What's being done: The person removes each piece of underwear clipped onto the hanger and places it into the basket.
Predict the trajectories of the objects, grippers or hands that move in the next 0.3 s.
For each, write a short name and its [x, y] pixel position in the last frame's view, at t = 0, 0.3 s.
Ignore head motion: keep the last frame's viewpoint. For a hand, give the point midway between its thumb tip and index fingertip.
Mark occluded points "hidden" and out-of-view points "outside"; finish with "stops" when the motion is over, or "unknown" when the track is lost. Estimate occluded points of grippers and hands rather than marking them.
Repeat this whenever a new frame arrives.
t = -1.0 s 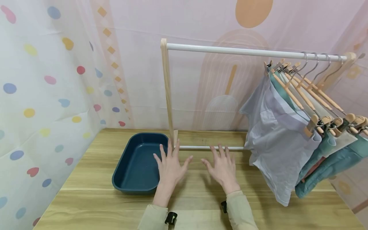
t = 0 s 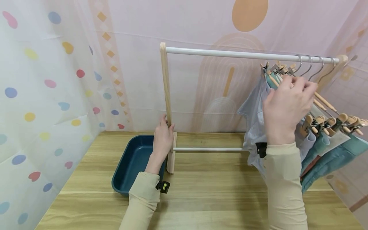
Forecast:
right hand: [270, 84] [277, 98]

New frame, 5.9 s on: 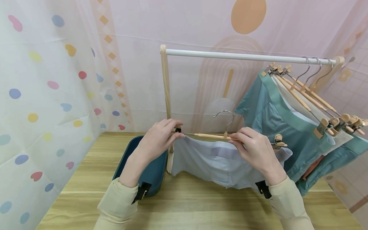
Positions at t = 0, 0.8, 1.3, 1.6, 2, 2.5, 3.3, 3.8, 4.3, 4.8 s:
light gray underwear: [219, 162] [212, 167] [209, 171] [228, 198] [232, 201] [232, 203] [231, 202] [233, 196] stops
wooden clip hanger: [225, 137] [221, 142] [219, 145] [218, 146] [218, 146] [213, 150] [207, 151] [198, 148] stops
left hand: [175, 131] [168, 136] [163, 139] [164, 142] [167, 140] [172, 146] [169, 147] [160, 145] stops
right hand: [221, 140] [217, 143] [214, 146] [213, 147] [212, 149] [207, 151] [207, 151] [231, 144] stops

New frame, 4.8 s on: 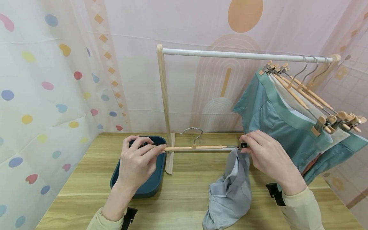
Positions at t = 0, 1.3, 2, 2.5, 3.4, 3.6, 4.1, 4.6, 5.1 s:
wooden clip hanger: [194, 148] [199, 147] [203, 146] [221, 133] [240, 100] [237, 89] [226, 82] [221, 87] [217, 86]
left hand: [157, 146] [160, 146] [167, 144] [158, 117] [160, 107] stops
right hand: [232, 144] [212, 145] [213, 145] [235, 136] [252, 104] [247, 93] [234, 87] [226, 90] [218, 118]

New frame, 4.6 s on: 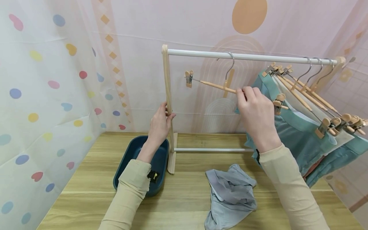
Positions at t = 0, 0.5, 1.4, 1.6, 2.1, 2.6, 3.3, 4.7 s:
light gray underwear: [231, 195] [231, 195] [231, 195] [231, 195] [231, 195] [227, 200] [228, 199] [202, 180]
left hand: [164, 108] [164, 108] [174, 128] [190, 146] [202, 169] [203, 173] [204, 166] [195, 126]
right hand: [230, 91] [222, 118] [221, 173] [223, 185] [225, 199] [223, 200] [222, 192] [199, 192]

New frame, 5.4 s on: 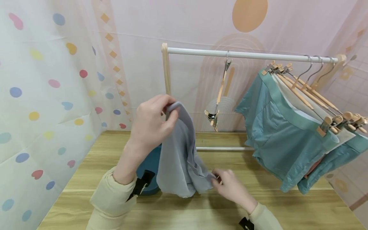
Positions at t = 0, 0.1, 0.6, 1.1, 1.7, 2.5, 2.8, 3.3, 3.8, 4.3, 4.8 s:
light gray underwear: [179, 158] [174, 157] [169, 162] [163, 157] [147, 148] [137, 134] [140, 131] [144, 136] [144, 154] [141, 164] [146, 167]
left hand: [170, 108] [162, 106] [130, 96] [112, 94] [101, 91] [107, 91] [111, 96] [117, 104] [120, 140] [118, 169] unknown
right hand: [203, 179] [206, 171] [206, 147] [191, 139] [166, 127] [137, 108] [135, 103] [140, 109] [145, 138] [143, 169] [142, 187]

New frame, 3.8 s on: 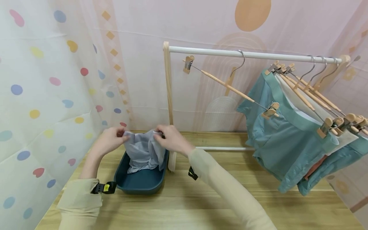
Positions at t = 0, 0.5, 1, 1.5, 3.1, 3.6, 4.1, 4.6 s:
light gray underwear: [144, 151] [141, 161] [146, 163] [146, 164] hidden [152, 166] stops
left hand: [122, 136] [120, 165] unknown
right hand: [146, 135] [144, 165] [142, 183] [141, 180] [158, 156] [167, 154] [187, 147] [227, 133]

